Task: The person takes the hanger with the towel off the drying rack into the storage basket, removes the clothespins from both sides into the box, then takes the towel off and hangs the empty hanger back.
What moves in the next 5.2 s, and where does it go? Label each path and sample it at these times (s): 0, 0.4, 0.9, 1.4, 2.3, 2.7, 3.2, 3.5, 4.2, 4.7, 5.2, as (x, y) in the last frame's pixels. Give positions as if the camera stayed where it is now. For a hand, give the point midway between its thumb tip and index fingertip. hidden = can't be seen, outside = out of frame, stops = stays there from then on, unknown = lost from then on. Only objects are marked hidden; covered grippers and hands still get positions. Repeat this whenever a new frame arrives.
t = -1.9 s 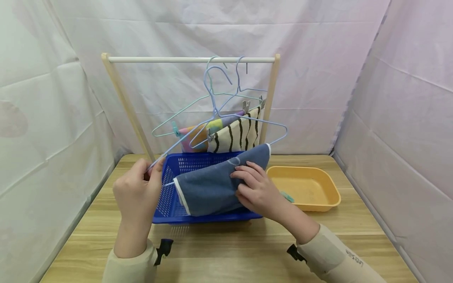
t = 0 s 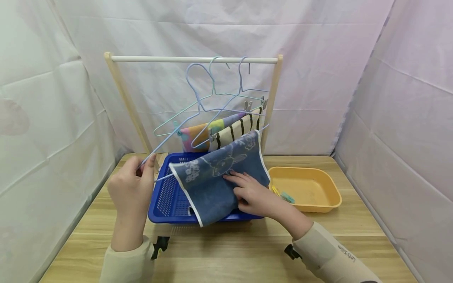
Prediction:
blue wire hanger: (201, 111) (200, 109) (200, 109) (201, 110) (179, 111) (156, 108) (132, 109) (121, 106) (132, 94) (142, 87) (154, 79)
dark blue towel: (218, 177) (220, 191) (214, 194) (214, 194) (220, 194) stops
left hand: (147, 164) (146, 164) (146, 164) (144, 165) (119, 170) (102, 173) (86, 179) (80, 179) (92, 162) (104, 152) (117, 141)
right hand: (241, 203) (241, 203) (233, 202) (233, 195) (251, 187) (256, 186) (261, 187) (261, 188) (253, 184) (247, 181) (244, 178)

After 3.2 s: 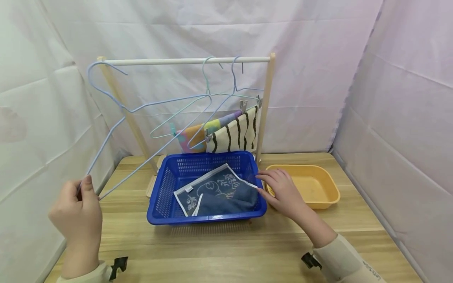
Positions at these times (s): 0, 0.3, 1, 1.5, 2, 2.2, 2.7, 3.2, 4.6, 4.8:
blue wire hanger: (126, 112) (115, 110) (125, 97) (136, 90) (147, 82) (151, 80) (153, 77) (157, 85) (155, 95) (155, 95)
left hand: (83, 183) (77, 183) (89, 166) (100, 156) (113, 144) (116, 141) (120, 133) (124, 134) (120, 140) (119, 139)
right hand: (258, 185) (258, 186) (250, 182) (244, 180) (241, 177) (240, 176) (236, 173) (236, 174) stops

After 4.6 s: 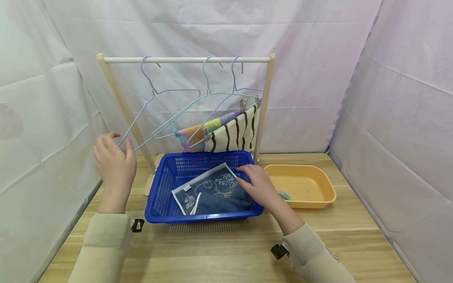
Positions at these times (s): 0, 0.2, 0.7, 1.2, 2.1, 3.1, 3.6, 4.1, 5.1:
mint green wire hanger: (209, 94) (209, 94) (209, 94) (209, 94) (209, 94) (209, 95) (207, 95) (197, 89) (182, 76)
pastel multicolored towel: (202, 130) (202, 130) (202, 130) (202, 130) (202, 130) (206, 130) (204, 130) (199, 128) (194, 123)
gray clothespin: (243, 104) (243, 104) (243, 104) (243, 104) (243, 104) (239, 104) (237, 104) (227, 99) (219, 86)
teal clothespin: (175, 131) (175, 131) (175, 131) (175, 131) (175, 131) (177, 138) (176, 139) (169, 136) (158, 131)
left hand: (118, 137) (118, 137) (113, 135) (136, 132) (157, 129) (168, 134) (167, 134) (159, 131) (145, 127)
right hand: (236, 175) (237, 175) (240, 175) (246, 175) (255, 179) (254, 181) (253, 181) (252, 179) (242, 169)

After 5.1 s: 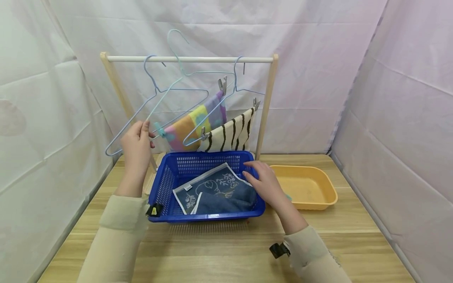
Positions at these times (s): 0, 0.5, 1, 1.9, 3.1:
mint green wire hanger: (185, 75) (170, 78) (157, 79) (150, 91) (154, 111)
pastel multicolored towel: (196, 123) (192, 124) (187, 128) (185, 140) (189, 155)
gray clothespin: (222, 86) (217, 84) (214, 84) (215, 93) (229, 119)
teal clothespin: (160, 130) (151, 137) (142, 143) (136, 163) (139, 190)
left hand: (147, 126) (135, 134) (124, 140) (116, 158) (117, 187)

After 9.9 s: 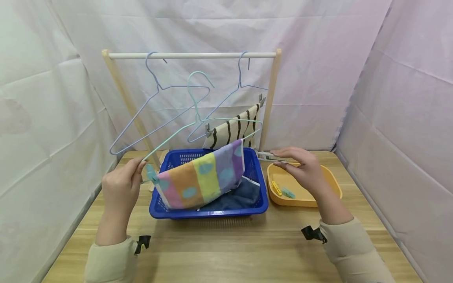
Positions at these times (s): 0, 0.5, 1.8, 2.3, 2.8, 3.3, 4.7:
mint green wire hanger: (198, 120) (200, 122) (206, 122) (207, 123) (210, 123) (212, 123) (215, 114)
pastel multicolored towel: (202, 178) (203, 178) (208, 179) (210, 181) (211, 181) (211, 182) (210, 174)
gray clothespin: (268, 157) (272, 164) (286, 174) (290, 179) (295, 185) (296, 191) hidden
teal clothespin: (152, 175) (152, 175) (160, 178) (162, 179) (164, 176) (164, 176) (165, 168)
left hand: (141, 162) (141, 165) (147, 171) (149, 171) (151, 169) (153, 168) (154, 159)
right hand: (276, 163) (280, 169) (290, 176) (292, 177) (295, 182) (296, 185) (271, 175)

